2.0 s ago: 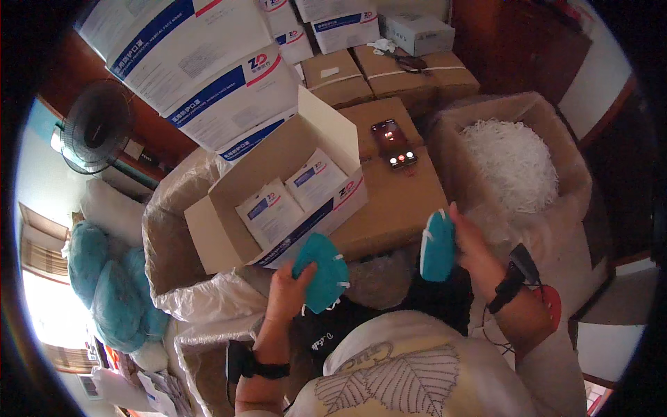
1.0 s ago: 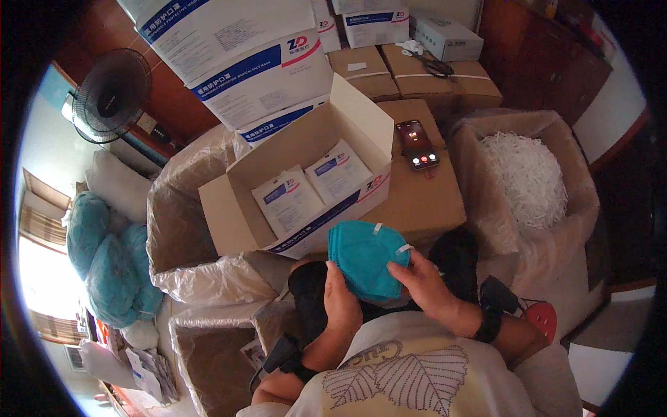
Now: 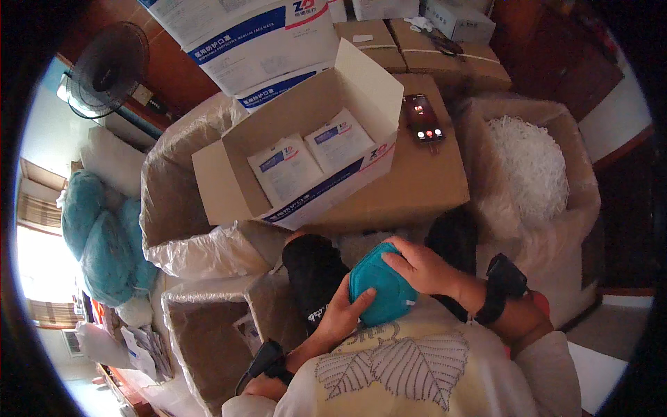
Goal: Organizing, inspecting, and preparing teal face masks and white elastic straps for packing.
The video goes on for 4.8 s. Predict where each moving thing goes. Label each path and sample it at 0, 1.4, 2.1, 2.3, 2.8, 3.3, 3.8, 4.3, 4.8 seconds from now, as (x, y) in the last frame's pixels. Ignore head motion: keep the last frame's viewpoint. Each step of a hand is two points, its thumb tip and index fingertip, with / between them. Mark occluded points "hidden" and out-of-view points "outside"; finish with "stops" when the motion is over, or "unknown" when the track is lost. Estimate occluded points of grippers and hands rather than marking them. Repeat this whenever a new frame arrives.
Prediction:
stack of teal face masks: (381, 285) (515, 20) (463, 23) (457, 10) outside outside (425, 3) (459, 39) (311, 245)
bunch of white elastic straps: hidden (478, 122) (469, 147) (466, 159) (449, 187) (483, 215) (456, 190) (431, 170) (355, 272)
left hand: (372, 290)/(367, 272) (317, 221)/(348, 222) (502, 172)/(497, 104) (466, 198)/(472, 158) (412, 264)/(426, 234) (452, 248)/(441, 82) (461, 220)/(469, 186) (413, 238)/(413, 217) (334, 226)/(367, 233)
right hand: (387, 262)/(383, 247) (567, 57)/(528, 27) (555, 45)/(500, 14) (556, 37)/(496, 4) (568, 8)/outside unknown

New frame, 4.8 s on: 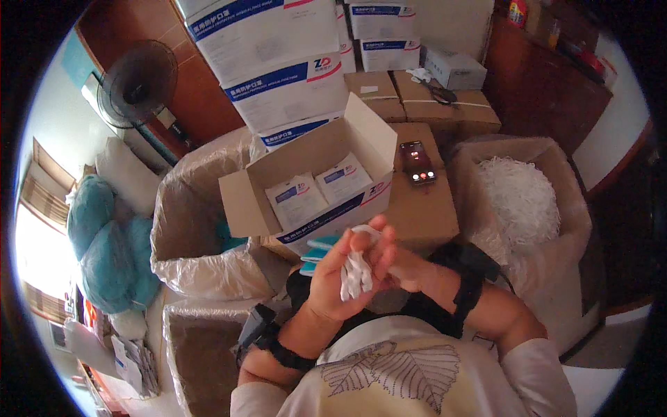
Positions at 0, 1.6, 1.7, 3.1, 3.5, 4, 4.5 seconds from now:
stack of teal face masks: (321, 254) (332, 251) (332, 250) (371, 283) (349, 285) hidden hidden
bunch of white elastic straps: (355, 269) (348, 272) (350, 273) (355, 313) (309, 291) (346, 261) (346, 262)
left hand: (341, 233)/(366, 238) (336, 248)/(359, 244) (337, 249)/(361, 243) (357, 295)/(361, 322) (301, 266)/(313, 280) (332, 243)/(349, 251) (337, 244)/(357, 246)
right hand: (375, 241)/(369, 260) (362, 269)/(358, 276) (361, 270)/(357, 276) (398, 337)/(404, 331) (453, 290)/(459, 298) (353, 264)/(354, 275) (355, 269)/(351, 277)

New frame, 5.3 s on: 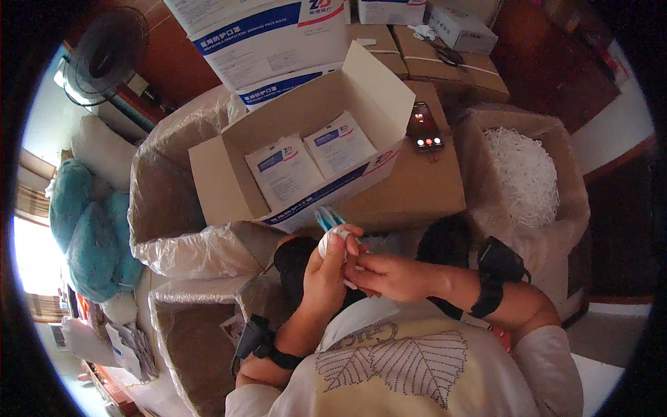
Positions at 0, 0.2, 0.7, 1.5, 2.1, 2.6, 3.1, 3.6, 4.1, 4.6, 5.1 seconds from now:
stack of teal face masks: (329, 219) (319, 240) (355, 251) (353, 271) hidden hidden (313, 237) (316, 235) (317, 236) (315, 230) (380, 281)
bunch of white elastic straps: (342, 252) (346, 254) (343, 272) (301, 269) (341, 240) (343, 247) (344, 243) (351, 251) (347, 248) (337, 247) (355, 321)
left hand: (330, 232)/(354, 236) (330, 240)/(348, 226) (323, 238)/(337, 258) (286, 245)/(300, 266) (317, 222)/(336, 227) (327, 228)/(347, 228) (329, 225)/(347, 222) (333, 229)/(354, 221) (338, 234)/(355, 227) (317, 232)/(335, 231) (331, 320)/(342, 337)
right hand: (350, 276)/(344, 281) (351, 279)/(350, 277) (363, 295)/(363, 295) (468, 294)/(470, 301) (352, 279)/(350, 261) (355, 263)/(359, 259) (354, 258)/(358, 243) (353, 252)/(348, 246) (354, 253)/(352, 262) (348, 266)/(347, 279) (419, 353)/(424, 344)

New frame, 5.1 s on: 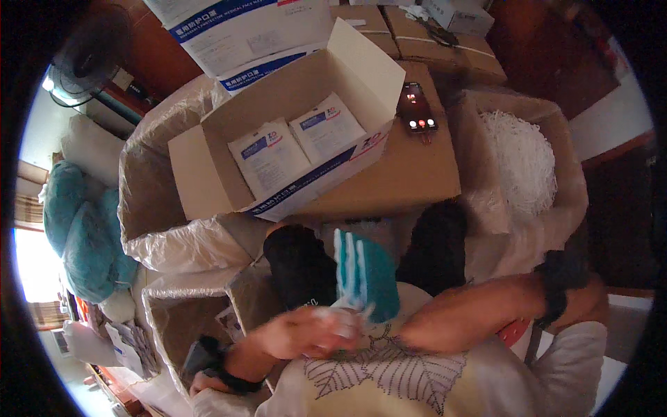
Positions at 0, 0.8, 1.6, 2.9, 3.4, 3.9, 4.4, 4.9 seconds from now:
stack of teal face masks: (367, 275) (327, 259) (375, 290) (357, 280) (364, 327) (286, 287) (324, 325) (361, 286)
bunch of white elastic straps: (342, 318) (296, 251) (357, 218) (369, 215) (377, 303) (456, 185) (349, 273) (370, 244)
left hand: (315, 319)/(329, 334) (257, 225)/(275, 231) (364, 275)/(343, 244) (332, 249)/(324, 248) (342, 326)/(338, 317) (303, 242)/(347, 244) (342, 285)/(383, 297) (361, 249)/(349, 212)
right hand: (412, 348)/(418, 338) (341, 277)/(345, 202) (387, 273)/(370, 249) (415, 209)/(400, 221) (427, 326)/(432, 318) (454, 205)/(449, 192) (363, 299)/(361, 275) (374, 272)/(390, 264)

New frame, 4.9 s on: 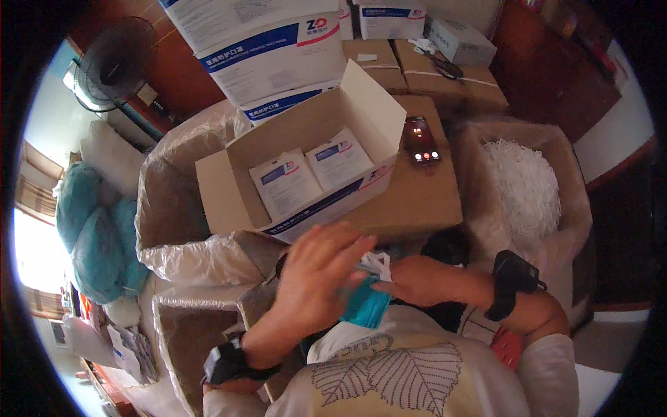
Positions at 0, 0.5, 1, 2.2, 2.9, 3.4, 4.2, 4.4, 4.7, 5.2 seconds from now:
stack of teal face masks: (365, 302) (373, 316) (358, 321) (348, 302) (208, 251) (192, 216) hidden hidden hidden hidden
bunch of white elastic straps: (375, 265) (388, 272) (389, 280) (499, 254) hidden hidden hidden hidden hidden hidden
open white and blue cardboard box: (307, 165) (307, 165) (307, 165) (307, 165) (307, 165) (307, 165) (315, 182) (310, 182) (306, 179) (319, 157)
stack of white mask packets: (286, 183) (286, 183) (286, 183) (286, 183) (286, 183) (286, 183) (297, 206) (291, 205) (290, 206) (328, 140)
left hand: (365, 266)/(356, 234) (378, 280)/(368, 277) (358, 275)/(352, 290) (328, 268)/(344, 289) (184, 261)/(201, 246) (208, 233)/(210, 218) (312, 269)/(310, 260) (311, 272)/(308, 267) (301, 269)/(299, 262) (247, 215)/(242, 202)
right hand: (377, 290)/(393, 285) (382, 301)/(393, 297) (400, 283)/(391, 269) (508, 241)/(500, 245) (477, 190)/(473, 186) (343, 148)/(339, 149) (317, 201)/(327, 193) (304, 207)/(313, 194) (301, 220)/(312, 214) (392, 149)/(392, 160)

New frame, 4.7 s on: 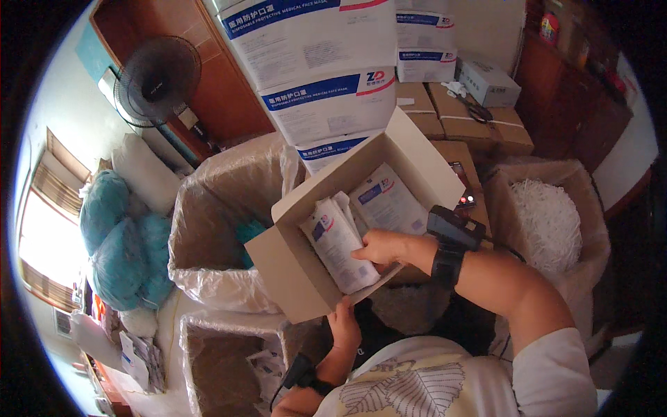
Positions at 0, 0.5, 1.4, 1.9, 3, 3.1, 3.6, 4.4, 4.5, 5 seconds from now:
open white and blue cardboard box: (354, 219) (369, 199) stops
stack of white mask packets: (342, 244) (401, 191) (397, 283) (392, 291) (403, 353) (403, 353) (407, 348) (417, 328) (410, 327) (401, 327)
left hand: (347, 302)/(345, 296) (308, 250)/(299, 237) (366, 287)/(364, 273) (347, 295)/(339, 280) (401, 316)/(405, 324) (400, 316)/(404, 323) (410, 313)/(403, 316) (380, 304)/(375, 308) (382, 305)/(377, 309) (372, 311)/(369, 312)
right hand: (352, 257)/(361, 253) (448, 200)/(446, 209) (439, 289)/(444, 280) (432, 291)/(434, 288) (414, 343)/(423, 334) (415, 342)/(424, 332) (419, 339)/(430, 333) (474, 312)/(477, 286) (441, 339)/(448, 309) (418, 323)/(416, 305)

